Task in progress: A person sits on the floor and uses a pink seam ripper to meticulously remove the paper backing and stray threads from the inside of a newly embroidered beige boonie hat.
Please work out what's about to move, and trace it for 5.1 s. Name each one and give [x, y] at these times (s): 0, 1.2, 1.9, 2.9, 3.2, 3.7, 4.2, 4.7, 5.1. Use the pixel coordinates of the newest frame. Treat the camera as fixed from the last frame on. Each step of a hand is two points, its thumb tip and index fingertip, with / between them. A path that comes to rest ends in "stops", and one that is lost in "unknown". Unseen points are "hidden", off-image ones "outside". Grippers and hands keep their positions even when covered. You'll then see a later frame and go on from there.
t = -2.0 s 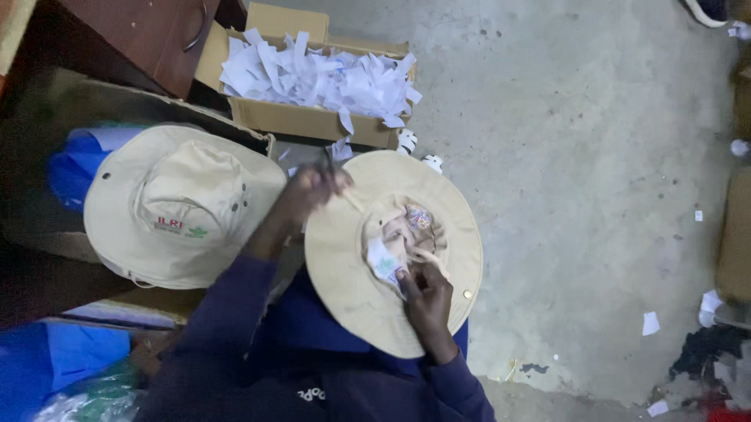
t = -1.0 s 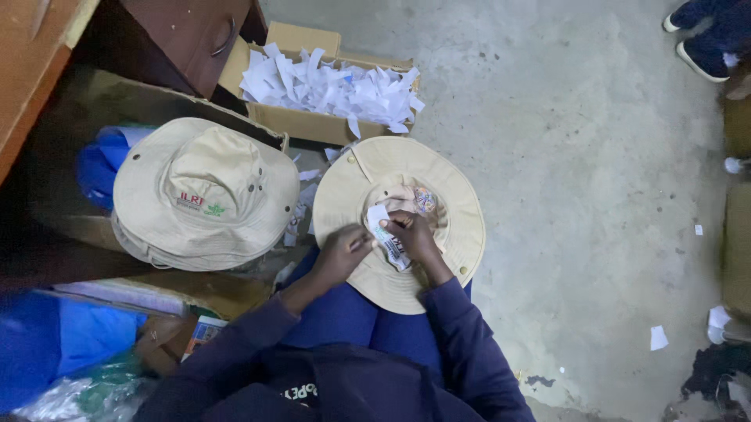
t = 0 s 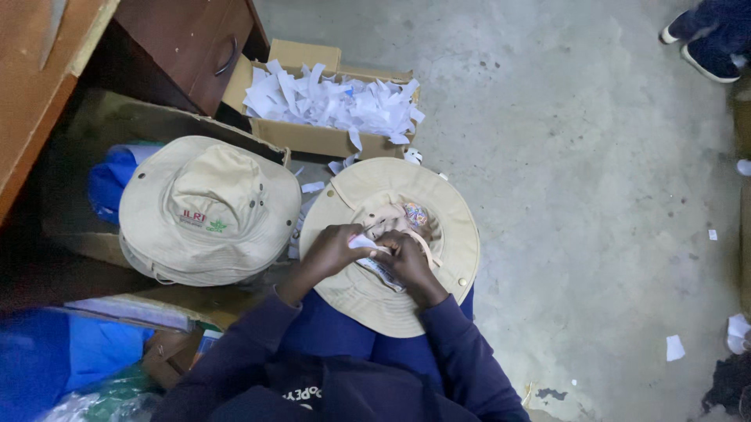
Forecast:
pink thread snips (seam ripper): hidden hidden hidden hidden [357, 328] [380, 285] [397, 252] [414, 268] [422, 278]
white paper backing strip: [365, 243] [363, 251] [376, 271] [371, 276] [392, 371] [340, 279] [358, 307] [360, 318] [373, 309]
left hand: [371, 258]/[364, 246] [359, 252]/[355, 255] [361, 280]/[351, 282] [372, 289]/[366, 289] [379, 359]/[374, 356] [391, 247]/[402, 232] [403, 263]/[397, 258] [403, 286]/[416, 278] [416, 293]/[420, 284]
right hand: [371, 261]/[373, 254] [356, 236]/[355, 244] [391, 222]/[388, 219] [367, 244]/[368, 248] [369, 233]/[370, 238] [389, 278]/[403, 284] [420, 256]/[420, 275] [414, 297]/[431, 302] [407, 300]/[416, 306]

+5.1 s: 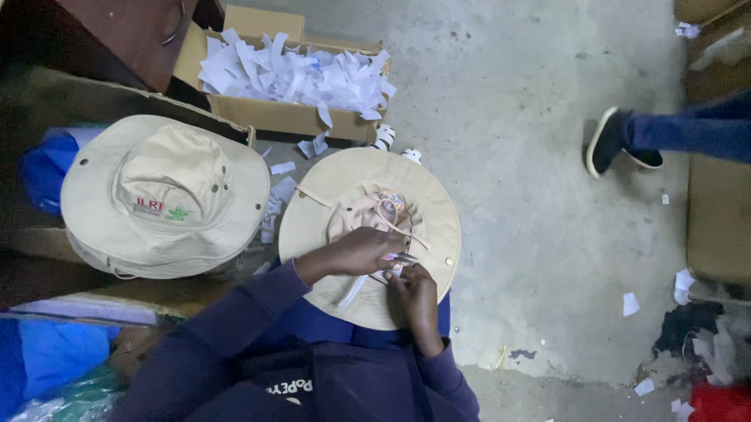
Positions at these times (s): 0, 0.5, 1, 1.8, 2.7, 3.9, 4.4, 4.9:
pink thread snips (seam ripper): [400, 257] [388, 232] [367, 211] [386, 270] [339, 248] [330, 138] [316, 148] [296, 161]
white paper backing strip: [352, 291] [380, 280] [345, 260] [307, 309] [306, 308] [322, 150] [265, 50] hidden
left hand: [394, 272]/[398, 262] [403, 251]/[398, 250] [385, 225]/[382, 231] [379, 280]/[381, 280] [345, 258]/[347, 252] [326, 120]/[325, 118] [263, 43]/[264, 45] [301, 66]/[306, 78]
right hand: [386, 279]/[395, 285] [387, 278]/[391, 279] [393, 278]/[393, 280] [390, 270]/[391, 274] [380, 275]/[394, 280] [340, 277]/[360, 239] [341, 277]/[362, 242] [364, 256]/[360, 256]

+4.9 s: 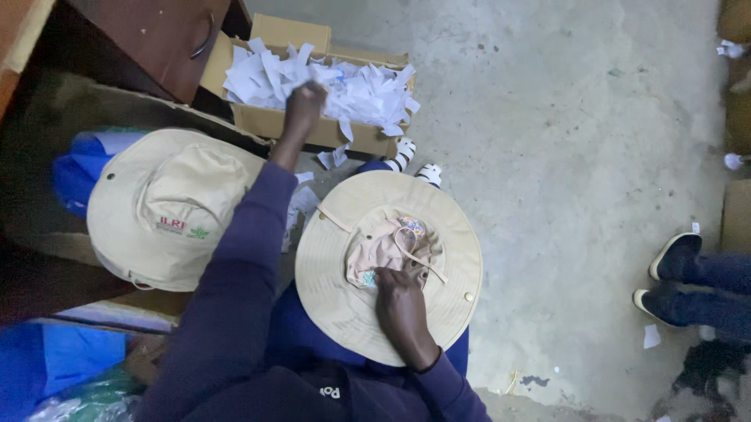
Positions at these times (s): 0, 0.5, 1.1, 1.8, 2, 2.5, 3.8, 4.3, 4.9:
beige boonie hat: [388, 267] [374, 231] [112, 358] [135, 394] stops
beige boonie hat: [176, 206] [176, 206] [176, 206] [176, 206] [187, 211] [193, 187] [399, 281] stops
pink thread snips (seam ripper): [320, 191] [291, 219] outside [79, 325] [103, 299] [149, 251] [369, 317] [380, 368] [380, 303]
left hand: [328, 85]/[333, 98] [324, 230]/[335, 196] outside [119, 252]/[108, 272] [118, 257]/[132, 275] [132, 219]/[138, 246] [361, 310]/[379, 314] [390, 365]/[396, 363] [356, 316]/[373, 306]
right hand: [382, 285]/[378, 283] [370, 264]/[375, 245] [371, 261]/[365, 251] [371, 288]/[368, 271] [373, 288]/[369, 275] [373, 291]/[368, 280] [391, 404]/[399, 414] [376, 328]/[377, 319] [402, 315]/[394, 322]

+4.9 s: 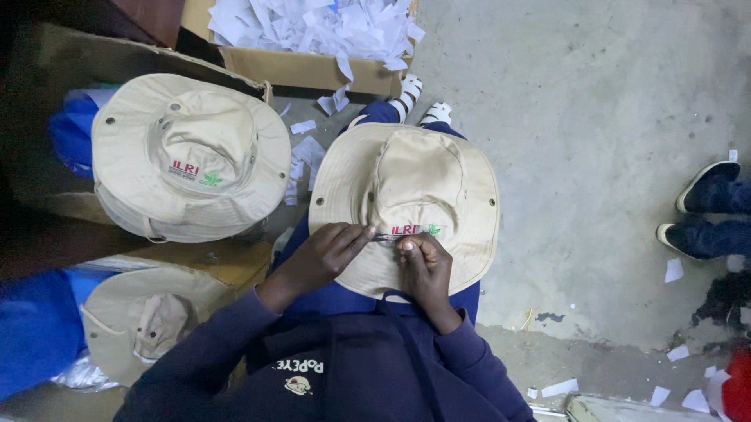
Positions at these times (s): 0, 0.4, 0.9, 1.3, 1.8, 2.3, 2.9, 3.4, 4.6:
pink thread snips (seam ripper): [385, 237] [385, 238] [383, 249] [383, 259] [385, 249] [383, 264] [367, 240] [380, 238] [378, 316]
left hand: [361, 250]/[378, 239] [365, 253]/[376, 239] [377, 246]/[379, 244] [386, 269]/[388, 262] [381, 248]/[382, 242] [381, 265]/[380, 262] [363, 252]/[374, 241] [368, 250]/[379, 239] [384, 307]/[378, 297]
right hand: [409, 247]/[401, 255] [411, 248]/[403, 256] [397, 254]/[398, 250] [390, 258]/[389, 252] [397, 255]/[395, 251] [387, 263]/[384, 253] [394, 253]/[392, 254] [396, 251]/[394, 254] [427, 289]/[399, 256]

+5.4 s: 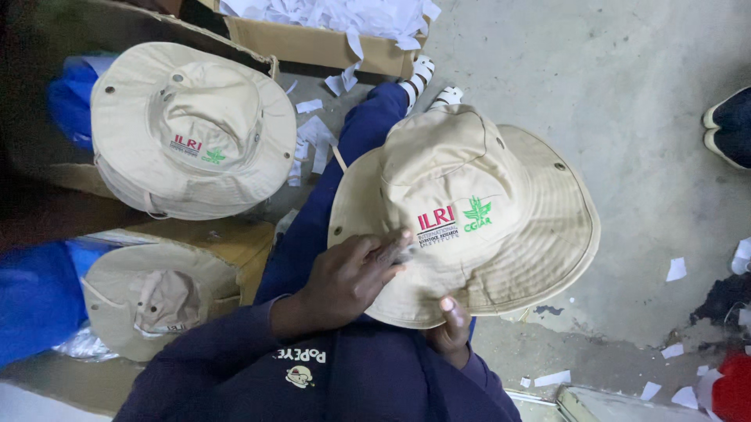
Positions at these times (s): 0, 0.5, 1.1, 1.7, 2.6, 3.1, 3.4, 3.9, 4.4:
left hand: [405, 273]/[407, 239] [397, 276]/[403, 245] [396, 275]/[405, 245] [399, 268]/[403, 246] [392, 269]/[400, 251] [393, 277]/[401, 253] [391, 276]/[402, 253] [396, 273]/[396, 251] [397, 267]/[401, 242]
right hand: [446, 308]/[441, 267] [441, 307]/[420, 304] [441, 307]/[422, 288] [426, 318]/[436, 306] [443, 301]/[428, 273] [442, 301]/[428, 272] [443, 298]/[424, 268] [442, 301]/[436, 259] [432, 300]/[420, 293]

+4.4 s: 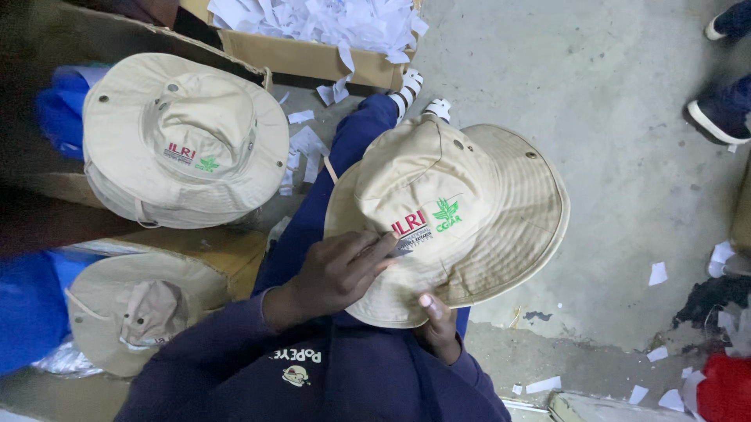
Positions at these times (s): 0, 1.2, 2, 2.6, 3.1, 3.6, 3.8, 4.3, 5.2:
pink thread snips (seam ripper): [397, 251] [405, 261] stops
left hand: [391, 270]/[396, 244] [390, 277]/[405, 258] [384, 272]/[405, 258] [383, 265]/[403, 255] [394, 277]/[406, 254] [394, 278]/[404, 261] [388, 275]/[409, 260] stops
right hand: [424, 304]/[413, 298] [433, 301]/[433, 272] [429, 300]/[430, 269] [421, 296]/[409, 268] [419, 294]/[403, 276] [423, 293]/[425, 271] [422, 294]/[428, 266] [419, 296]/[401, 280] [421, 294]/[425, 255]

